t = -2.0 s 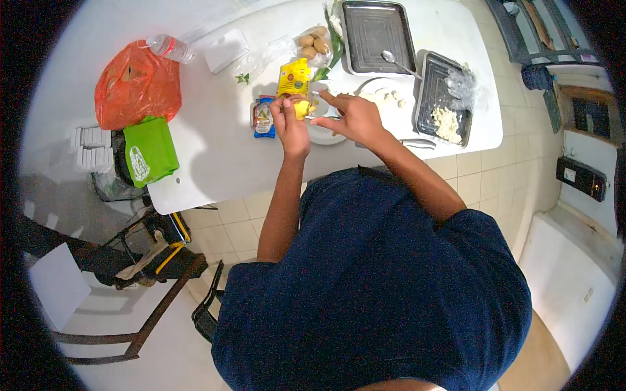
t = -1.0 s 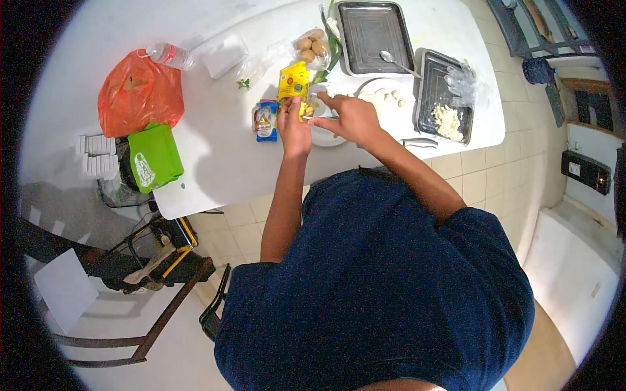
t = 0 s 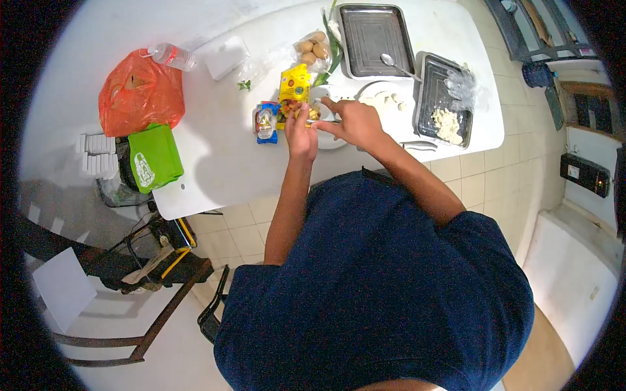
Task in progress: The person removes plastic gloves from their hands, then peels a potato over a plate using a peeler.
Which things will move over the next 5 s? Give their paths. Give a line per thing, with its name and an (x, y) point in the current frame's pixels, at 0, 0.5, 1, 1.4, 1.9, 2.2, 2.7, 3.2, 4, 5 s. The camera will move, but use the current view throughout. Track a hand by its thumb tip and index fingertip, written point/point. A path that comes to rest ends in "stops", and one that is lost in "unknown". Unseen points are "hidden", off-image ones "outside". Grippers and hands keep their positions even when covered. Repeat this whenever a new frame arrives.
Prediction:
partly peeled yellow potato: (309, 115) (273, 107) (305, 109) (293, 99) (294, 106) (291, 103) (283, 98) (299, 104) (295, 106) (300, 108)
metal vegetable peeler: (321, 113) (334, 116) (313, 107) (316, 106) (322, 109) (315, 102) (326, 109) (313, 106) (312, 104) (314, 109)
left hand: (303, 106)/(304, 102) (262, 99)/(269, 97) (295, 101)/(300, 96) (281, 89)/(288, 83) (279, 98)/(288, 93) (279, 92)/(288, 88) (265, 90)/(277, 82) (286, 94)/(293, 88) (277, 95)/(293, 96) (284, 96)/(300, 99)
right hand: (318, 127)/(326, 101) (330, 131)/(342, 107) (311, 122)/(317, 91) (317, 123)/(326, 91) (319, 126)/(327, 95) (314, 120)/(322, 86) (325, 125)/(332, 94) (314, 123)/(317, 88) (312, 122)/(317, 86) (313, 125)/(319, 95)

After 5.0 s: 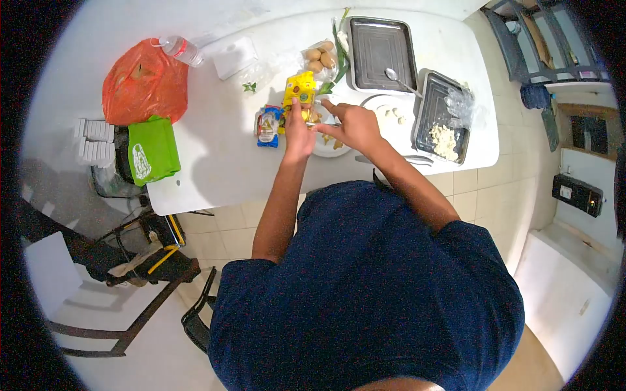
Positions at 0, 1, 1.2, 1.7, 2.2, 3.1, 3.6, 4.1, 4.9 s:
partly peeled yellow potato: (305, 114) (309, 116) (314, 115) (317, 112) (316, 111) (312, 103) (312, 101) (312, 108) (311, 110)
metal vegetable peeler: (320, 115) (321, 118) (324, 117) (328, 112) (327, 110) (325, 105) (325, 106) (326, 113) (336, 113)
left hand: (291, 101)/(306, 105) (295, 101)/(310, 109) (304, 100)/(315, 106) (314, 96)/(319, 99) (309, 94)/(313, 99) (301, 84)/(311, 86) (304, 82)/(313, 86) (300, 89)/(311, 91) (297, 94)/(309, 94)
right hand: (317, 131)/(325, 103) (321, 134)/(329, 104) (321, 133)/(330, 103) (323, 125)/(332, 97) (321, 125)/(328, 96) (320, 121)/(326, 88) (320, 122)/(326, 87) (319, 128)/(325, 93) (330, 128)/(340, 100)

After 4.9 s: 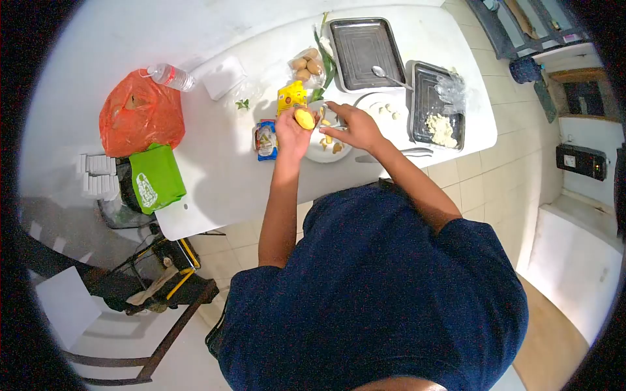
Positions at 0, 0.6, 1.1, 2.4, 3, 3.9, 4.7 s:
partly peeled yellow potato: (304, 118) (306, 122) (316, 122) (305, 133) (300, 129) (296, 135) (303, 129)
metal vegetable peeler: (329, 117) (328, 122) (335, 120) (319, 131) (312, 128) (343, 123) (316, 130)
left hand: (288, 105)/(300, 103) (297, 116)/(304, 114) (310, 120)/(308, 113) (303, 131)/(306, 118) (280, 116)/(300, 121) (276, 123)/(298, 126) (291, 116)/(302, 112)
right hand: (324, 133)/(330, 105) (322, 137)/(329, 109) (336, 136)/(330, 104) (322, 151)/(310, 115) (313, 146)/(305, 113) (339, 142)/(337, 110) (315, 149)/(307, 116)

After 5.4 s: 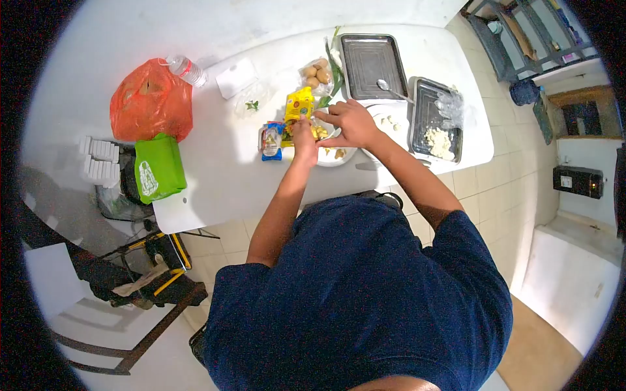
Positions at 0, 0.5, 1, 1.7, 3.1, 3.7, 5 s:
right hand: (323, 146)/(317, 115) (319, 145)/(313, 113) (321, 143)/(316, 113) (321, 148)/(316, 119) (327, 149)/(323, 118) (323, 151)/(318, 121) (325, 134)/(331, 112)

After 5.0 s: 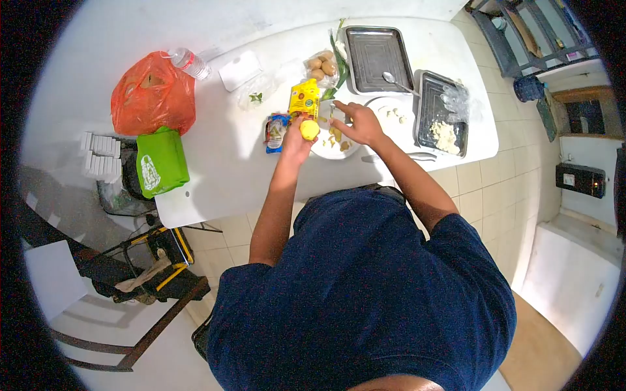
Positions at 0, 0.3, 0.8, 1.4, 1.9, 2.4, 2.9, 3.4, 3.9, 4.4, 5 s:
metal vegetable peeler: (336, 115) (337, 115) (334, 115) (338, 123) (329, 130) (346, 116) (331, 127) (334, 126) (328, 128) (333, 126) (323, 128)
right hand: (331, 125)/(337, 104) (338, 119)/(339, 103) (342, 122)/(341, 109) (334, 141)/(335, 116) (332, 141)/(326, 115) (342, 133)/(346, 105) (333, 139)/(332, 111) (334, 138)/(331, 110) (330, 139)/(326, 110) (334, 136)/(330, 107) (328, 137)/(316, 115)

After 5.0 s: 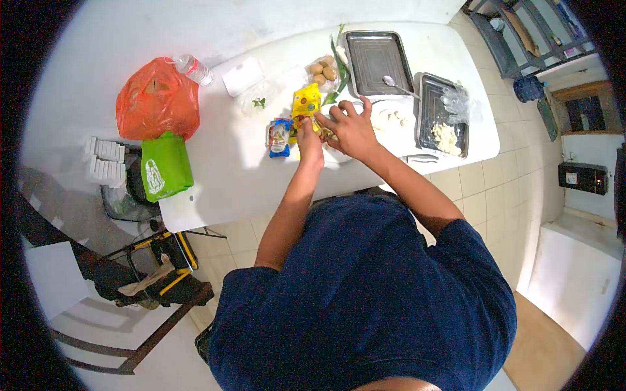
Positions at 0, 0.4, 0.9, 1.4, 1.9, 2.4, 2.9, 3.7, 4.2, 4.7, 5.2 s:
metal vegetable peeler: (325, 130) (324, 130) (342, 120) (329, 128) (335, 119) (322, 122) (339, 120) (326, 122) (333, 123) (334, 127) (329, 125)
right hand: (330, 139)/(318, 118) (329, 139)/(318, 117) (345, 132)/(340, 105) (331, 139)/(322, 111) (335, 132)/(331, 104) (327, 136)/(319, 109) (339, 133)/(337, 105) (328, 137)/(322, 108) (334, 136)/(331, 106) (333, 142)/(330, 111) (331, 142)/(325, 112)

